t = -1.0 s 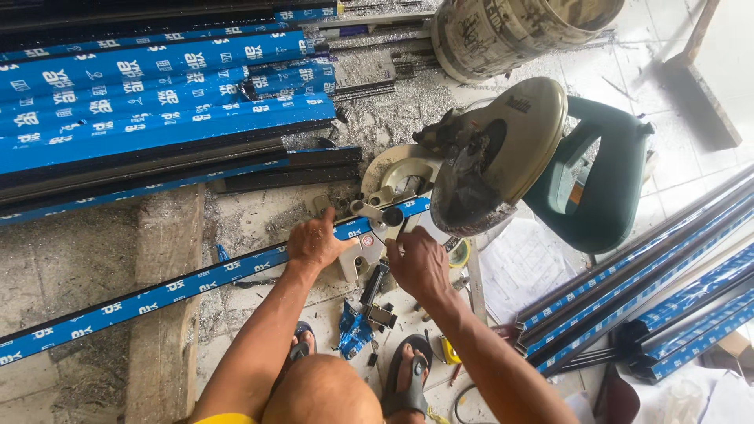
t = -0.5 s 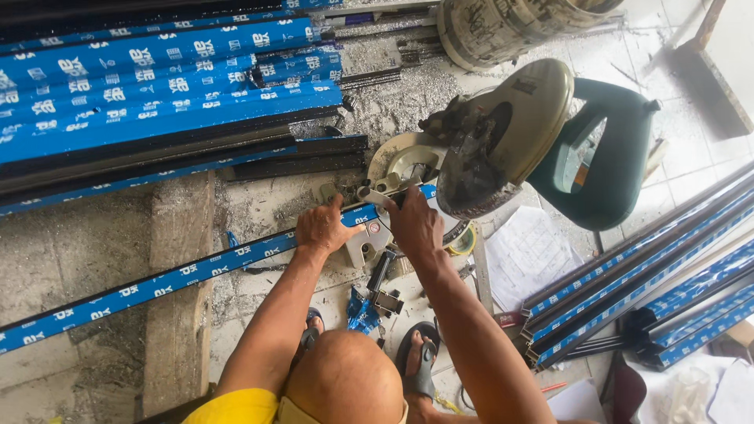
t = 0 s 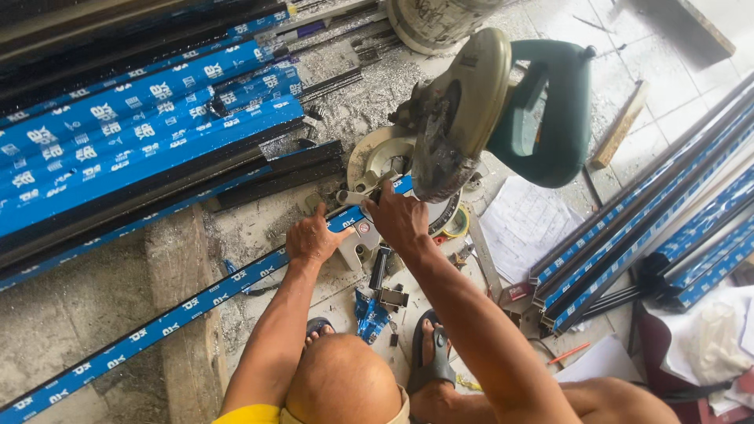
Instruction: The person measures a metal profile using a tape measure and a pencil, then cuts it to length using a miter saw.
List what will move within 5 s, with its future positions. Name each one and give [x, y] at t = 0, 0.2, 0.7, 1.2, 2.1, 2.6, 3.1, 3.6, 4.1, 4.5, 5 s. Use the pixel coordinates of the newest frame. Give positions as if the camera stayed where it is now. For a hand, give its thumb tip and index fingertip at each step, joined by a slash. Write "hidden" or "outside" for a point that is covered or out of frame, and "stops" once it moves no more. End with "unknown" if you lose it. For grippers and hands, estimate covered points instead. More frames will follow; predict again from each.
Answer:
miter saw with green handle: [471, 124] [471, 124] [471, 124] [468, 141] [450, 173] [451, 176] [452, 175] [452, 173] [450, 172] [447, 173] [439, 176]
long black metal profile with blue film: [194, 309] [195, 308] [199, 304] [210, 298] [246, 277] [260, 268] [264, 266] stops
right hand: [365, 207]/[385, 199] [375, 214]/[379, 200] [473, 141]/[470, 143] [521, 134]/[583, 54] [450, 243]/[499, 201] [452, 247]/[495, 206] [450, 247]/[495, 207] [452, 248]/[496, 208] [450, 247]/[495, 209] [449, 248]/[494, 211] [441, 253]/[480, 221]

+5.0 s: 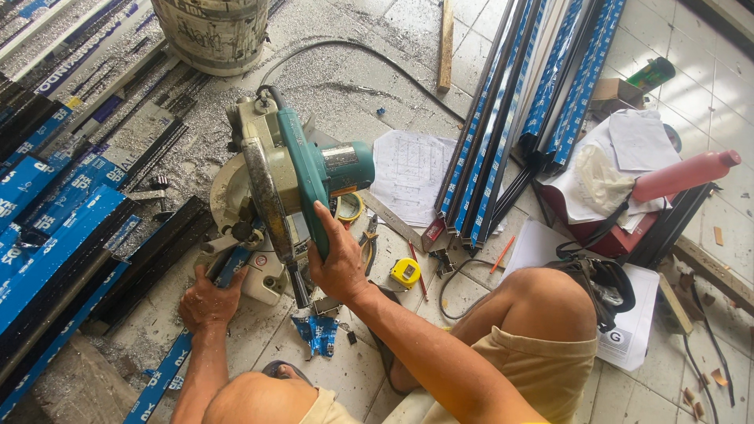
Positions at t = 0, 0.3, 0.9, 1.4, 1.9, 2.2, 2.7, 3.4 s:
miter saw with green handle: [280, 184] [282, 182] [283, 186] [284, 189] [283, 185] [265, 162] [264, 134] [264, 134]
long black metal profile with blue film: [179, 353] [179, 353] [177, 355] [178, 353] [161, 381] [138, 417] outside [165, 381]
right hand: [314, 249]/[320, 206] [313, 252]/[320, 212] [315, 256]/[321, 218] [315, 258]/[321, 223] [313, 250]/[319, 213] [294, 175]/[284, 76] [307, 197]/[310, 188] [412, 72]/[407, 68]

